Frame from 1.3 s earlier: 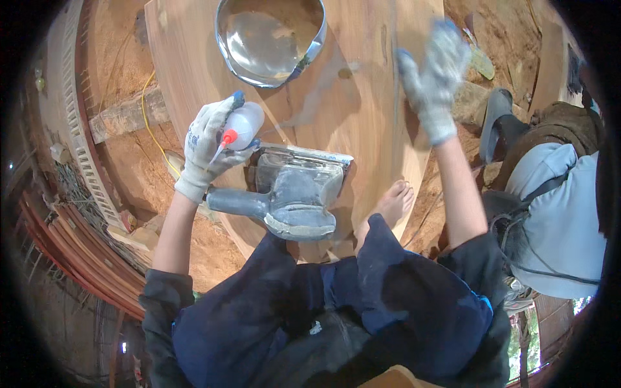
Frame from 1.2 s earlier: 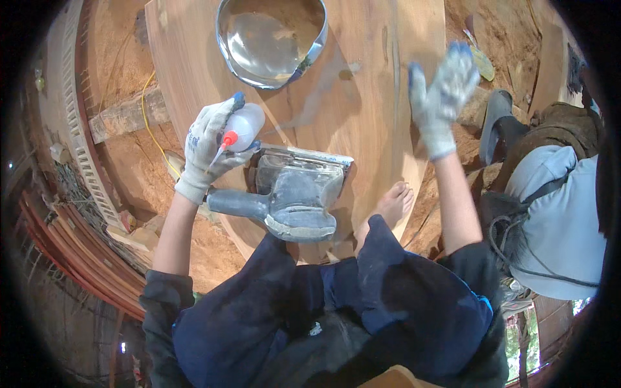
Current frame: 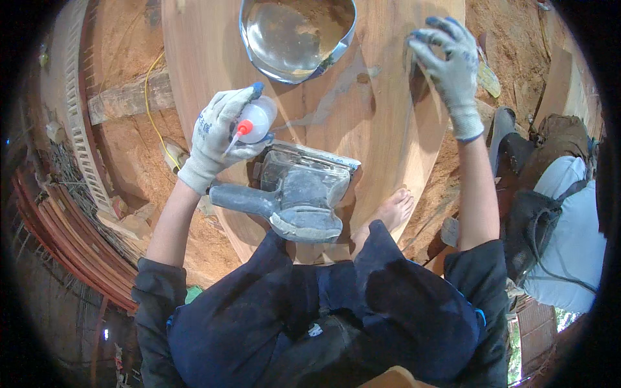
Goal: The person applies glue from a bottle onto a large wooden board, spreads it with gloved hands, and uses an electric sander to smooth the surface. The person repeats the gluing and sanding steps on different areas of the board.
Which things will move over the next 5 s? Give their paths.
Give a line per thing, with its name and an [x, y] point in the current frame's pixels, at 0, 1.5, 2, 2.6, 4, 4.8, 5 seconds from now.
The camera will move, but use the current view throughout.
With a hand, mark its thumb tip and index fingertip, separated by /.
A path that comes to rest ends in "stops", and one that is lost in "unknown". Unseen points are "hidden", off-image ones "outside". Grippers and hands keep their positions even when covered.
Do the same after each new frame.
white glue bottle with red nozzle: [255, 119] [255, 118] [255, 117] [254, 118] [368, 136] [465, 138] [465, 137]
round metal bowl of sawdust: [297, 29] [297, 29] [297, 29] [297, 29] [297, 29] [297, 29] outside
left hand: [265, 136]/[258, 88] [265, 133]/[257, 85] [264, 134]/[256, 84] [263, 133]/[256, 85] [370, 169]/[377, 97] [356, 91]/[366, 39] [345, 50]/[352, 16]
right hand: [406, 43]/[413, 28] [380, 89]/[412, 52] [364, 79]/[389, 37] [368, 83]/[411, 42] [348, 172]/[367, 99] [433, 139]/[462, 117] [438, 138]/[462, 119]

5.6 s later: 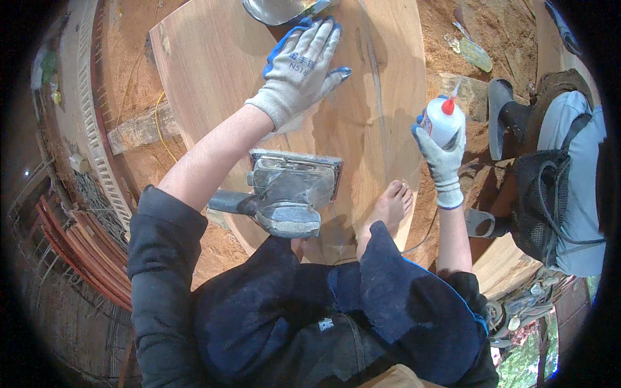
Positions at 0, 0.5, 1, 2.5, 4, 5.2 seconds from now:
white glue bottle with red nozzle: [442, 120] [438, 120] [435, 119] [433, 118] [432, 118] [411, 99]
left hand: [344, 70]/[336, 28] [348, 88]/[334, 43] [355, 94]/[340, 49] [355, 94]/[345, 46] [337, 79]/[333, 37] [336, 75]/[342, 43]
right hand: [412, 127]/[437, 105] [408, 129]/[431, 105] [406, 128]/[429, 103] [402, 127]/[426, 103] [403, 127]/[426, 103] [399, 112]/[412, 83]

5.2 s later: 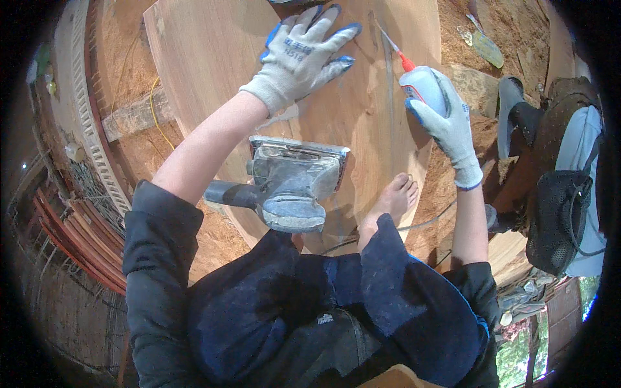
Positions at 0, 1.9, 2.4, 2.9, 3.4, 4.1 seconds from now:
left hand: [345, 60]/[354, 26] [347, 56]/[345, 17] [347, 53]/[340, 12] [342, 56]/[332, 14] stops
right hand: [411, 104]/[425, 73] [414, 106]/[428, 77] [412, 98]/[420, 75] [410, 91]/[412, 71] stops

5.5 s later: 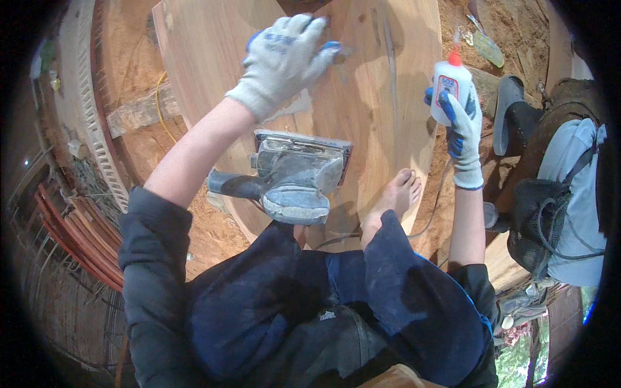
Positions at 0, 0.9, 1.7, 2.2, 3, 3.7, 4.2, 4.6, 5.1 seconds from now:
white glue bottle with red nozzle: [450, 90] [460, 110] [435, 108] [429, 112] [433, 107] [435, 105] [434, 103] [432, 105] [429, 106]
round metal bowl of sawdust: hidden hidden outside outside [299, 10] [290, 54] stops
gray electric sander: [294, 177] [243, 116] [165, 137] stops
left hand: [332, 48]/[320, 20] [228, 149]/[208, 112] [289, 70]/[293, 55] outside [306, 32]/[297, 29] [265, 78]/[253, 68] [290, 110]/[281, 100] [282, 113]/[265, 92] [292, 133]/[285, 100]
right hand: [442, 94]/[447, 72] [446, 114]/[465, 89] [409, 115]/[435, 87] [404, 122]/[431, 90] [414, 112]/[436, 82] [416, 110]/[435, 81] [415, 110]/[435, 81] [413, 111]/[436, 82] [405, 115]/[428, 87]

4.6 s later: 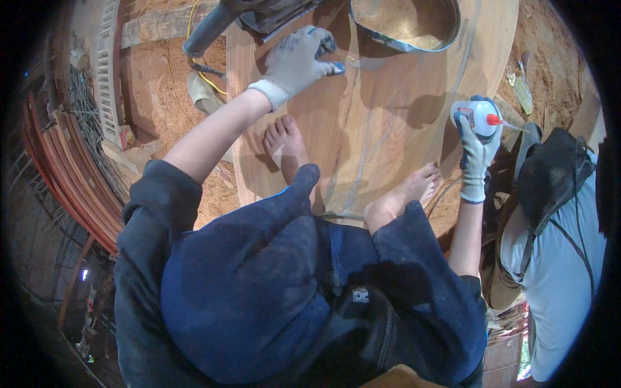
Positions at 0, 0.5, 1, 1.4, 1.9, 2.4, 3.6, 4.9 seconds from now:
white glue bottle with red nozzle: [475, 117] [473, 117] [420, 123] [418, 121] [401, 114] [398, 112] [404, 117] [438, 114]
left hand: [339, 66]/[328, 40] [339, 89]/[349, 54] [344, 89]/[356, 55] [323, 86]/[328, 48] [328, 79]/[338, 44] [327, 79]/[337, 45] [328, 78]/[335, 43] [325, 75]/[309, 39]
right hand: [458, 115]/[484, 100] [451, 116]/[476, 101] [400, 136]/[418, 102] [402, 132]/[419, 102] [386, 120]/[401, 104] [384, 118]/[402, 100] [389, 125]/[403, 104] [423, 117]/[439, 95]

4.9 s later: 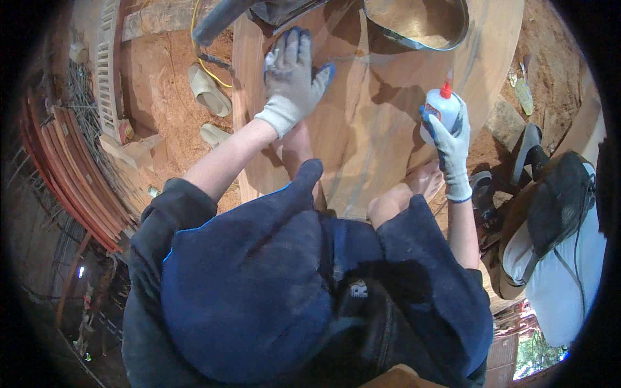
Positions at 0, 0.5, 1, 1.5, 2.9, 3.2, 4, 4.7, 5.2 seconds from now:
white glue bottle with red nozzle: [441, 113] [489, 32] [447, 13] [439, 17] [199, 6] [197, 8] [199, 3] outside outside
round metal bowl of sawdust: [416, 13] [416, 13] [416, 13] [413, 11] [199, 20] [196, 23] [201, 16] outside outside
gray electric sander: [270, 7] [270, 7] [266, 23] [272, 64] stops
left hand: [328, 72]/[314, 35] [270, 14]/outside [267, 53]/[239, 32] [232, 22]/outside [197, 34]/[208, 31] [199, 33]/[210, 34] [207, 35]/[214, 31] outside outside
right hand: [425, 116]/[442, 94] [463, 39]/[498, 18] [425, 32]/outside [446, 46]/[446, 41] [453, 78]/[472, 61] [450, 17]/outside [460, 16]/outside [474, 24]/[479, 16] outside

